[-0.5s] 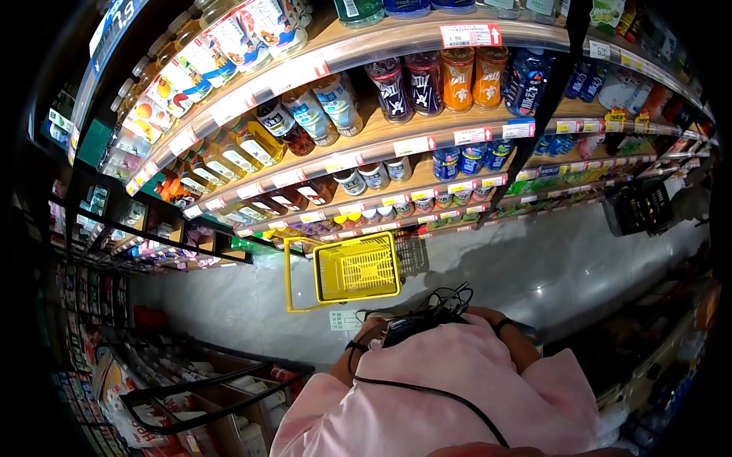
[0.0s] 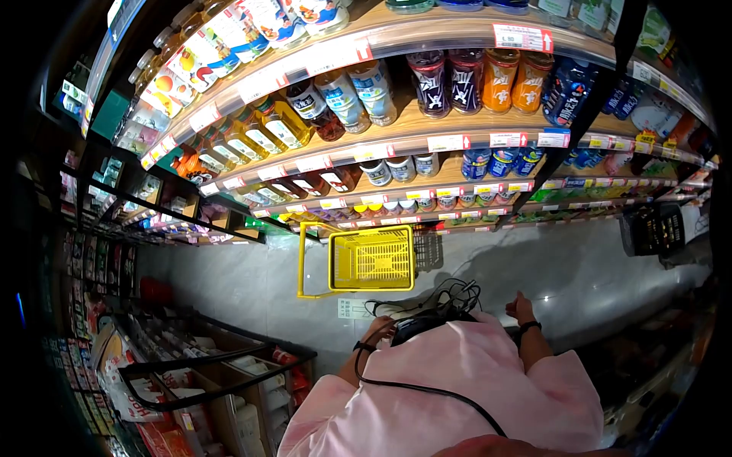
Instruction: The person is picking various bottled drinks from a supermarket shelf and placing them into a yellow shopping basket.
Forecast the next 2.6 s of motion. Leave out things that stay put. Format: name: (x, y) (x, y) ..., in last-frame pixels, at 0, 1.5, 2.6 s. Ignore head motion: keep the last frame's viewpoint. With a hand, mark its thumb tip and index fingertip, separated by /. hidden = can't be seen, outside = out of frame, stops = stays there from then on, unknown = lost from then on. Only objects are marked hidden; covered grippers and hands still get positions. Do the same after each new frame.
iced tea bottle with light blue label and white cap: (374, 93) (406, 110) (389, 239)
left hand: (395, 320)/(396, 319) (350, 290)/(356, 291) (369, 260)/(355, 223)
right hand: (516, 288)/(510, 297) (369, 125)/(388, 93) (387, 266)/(379, 229)

